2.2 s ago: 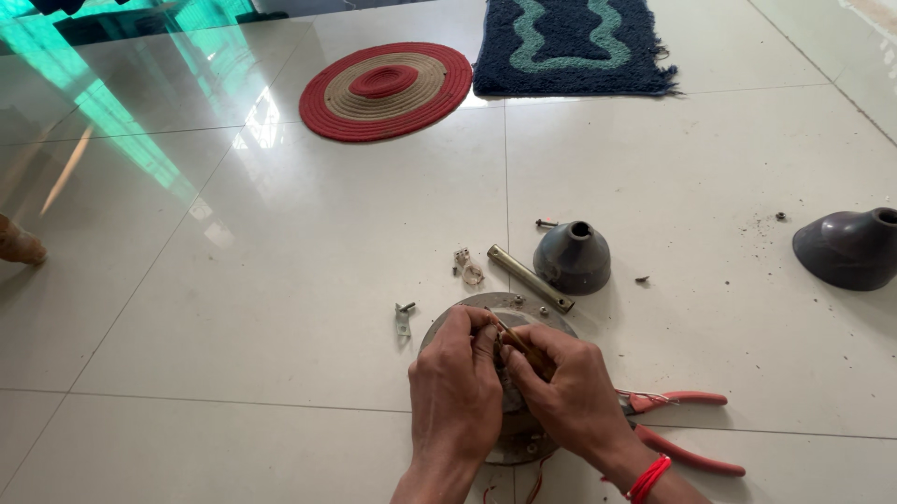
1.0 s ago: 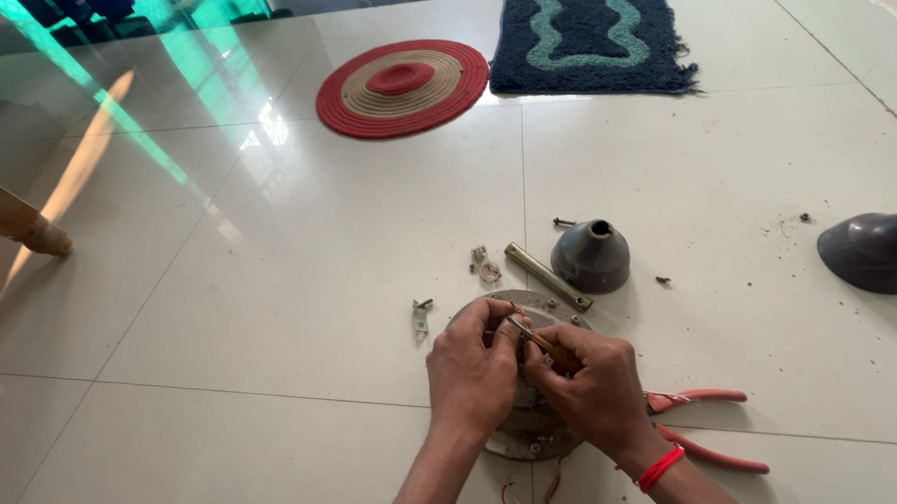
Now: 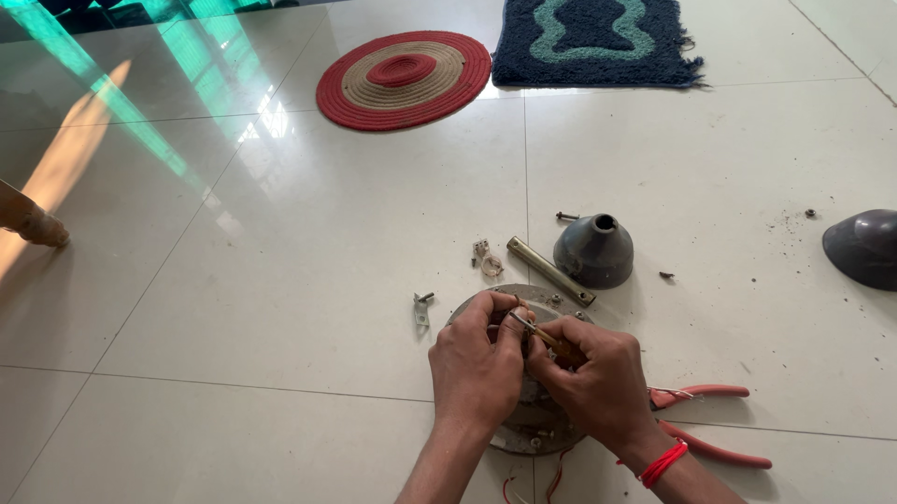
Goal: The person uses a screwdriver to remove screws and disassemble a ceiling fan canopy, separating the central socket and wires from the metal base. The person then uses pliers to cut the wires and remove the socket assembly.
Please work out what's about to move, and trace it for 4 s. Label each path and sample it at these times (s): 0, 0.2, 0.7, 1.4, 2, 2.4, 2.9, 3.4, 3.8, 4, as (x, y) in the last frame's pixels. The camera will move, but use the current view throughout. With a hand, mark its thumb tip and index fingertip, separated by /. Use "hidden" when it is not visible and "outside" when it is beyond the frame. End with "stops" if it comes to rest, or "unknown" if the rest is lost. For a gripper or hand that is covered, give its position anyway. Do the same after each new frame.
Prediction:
yellow-handled screwdriver: (548, 339) (548, 339) (542, 342) (555, 363) (539, 362) stops
left hand: (516, 310)/(516, 314) (519, 308)/(515, 314) (520, 318)/(518, 322) (510, 292)/(505, 298) (507, 295)/(503, 301) (507, 294)/(502, 298) (507, 296)/(502, 299) (505, 294)/(502, 299) (511, 299)/(504, 303) (513, 297)/(507, 302)
right hand: (529, 342)/(536, 336) (529, 343)/(536, 336) (527, 345)/(541, 342) (555, 375)/(549, 348) (538, 377)/(542, 356) (537, 380)/(541, 356) (534, 379)/(538, 357) (529, 379)/(539, 359) (535, 383)/(541, 357) (537, 380)/(542, 356)

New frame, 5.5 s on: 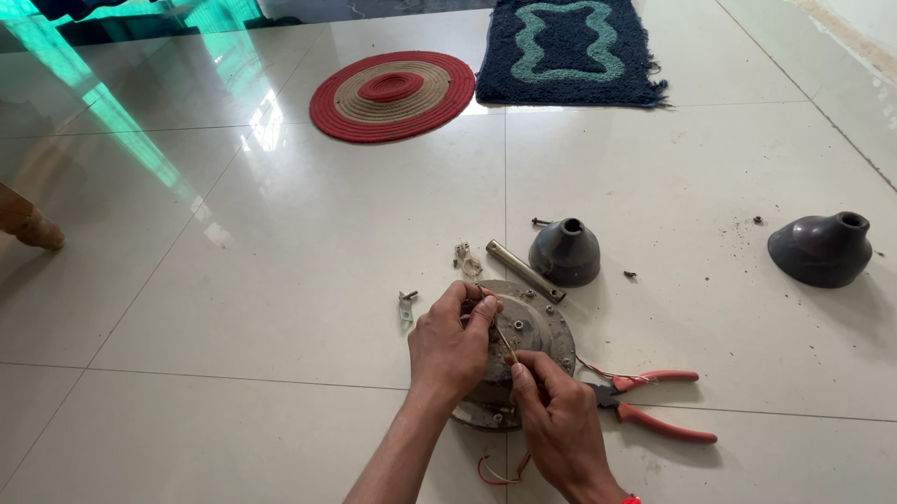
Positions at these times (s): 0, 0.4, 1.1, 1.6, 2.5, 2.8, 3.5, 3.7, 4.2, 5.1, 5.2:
yellow-handled screwdriver: (514, 358) (512, 356) (504, 359) (510, 357) (510, 353) hidden hidden hidden (599, 336) (616, 347) (617, 348)
left hand: (488, 299)/(488, 307) (488, 301)/(489, 310) (483, 313)/(487, 314) (481, 307)/(490, 309) (485, 308)/(488, 311) (492, 310)/(491, 311) (499, 308)/(494, 307) (502, 309)/(504, 315) (512, 310)/(510, 316) (511, 313)/(514, 314) (517, 312)/(519, 311)
right hand: (518, 366)/(511, 362) (512, 366)/(510, 353) (506, 367)/(501, 367) (508, 360)/(502, 366) (506, 354)/(497, 362) (532, 353)/(530, 365) (560, 344)/(573, 317) (557, 332)/(564, 301) (578, 320)/(579, 313) (591, 362)/(594, 352) (578, 378)/(581, 372)

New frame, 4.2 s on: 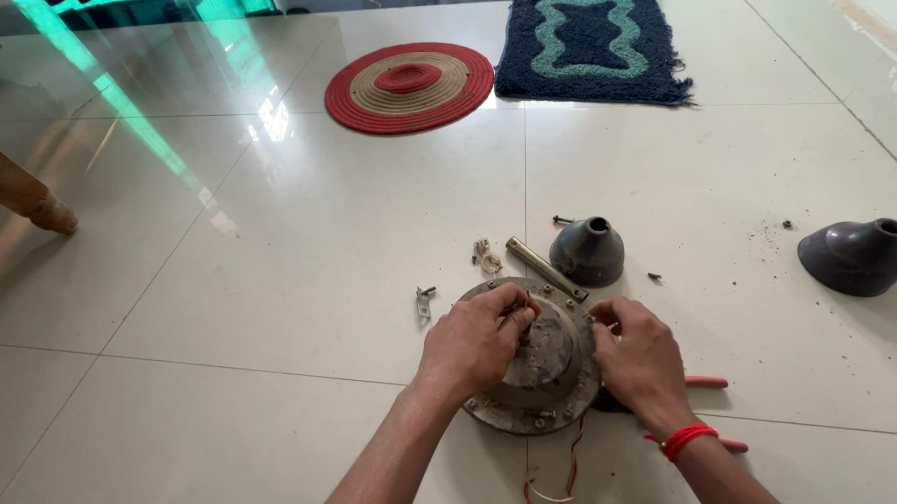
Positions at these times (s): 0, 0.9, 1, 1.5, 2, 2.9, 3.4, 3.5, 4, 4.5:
yellow-handled screwdriver: (617, 337) (632, 349) (634, 350) (642, 356) (646, 305) (608, 340) (578, 367) (574, 367) (601, 357) (594, 362)
left hand: (531, 309)/(528, 315) (530, 311)/(532, 312) (536, 311)/(538, 310) (536, 324)/(539, 325) (546, 320)/(550, 317) (530, 300)/(529, 296) (538, 318)/(524, 296) (538, 315)/(523, 299) stops
right hand: (596, 320)/(596, 313) (609, 364)/(611, 354) (595, 379)/(597, 373) (622, 356)/(621, 327) (638, 311)/(637, 296) (591, 360)/(566, 333) (541, 381)/(553, 334) (543, 379)/(560, 324) (575, 366)/(599, 302) (566, 369)/(588, 322)

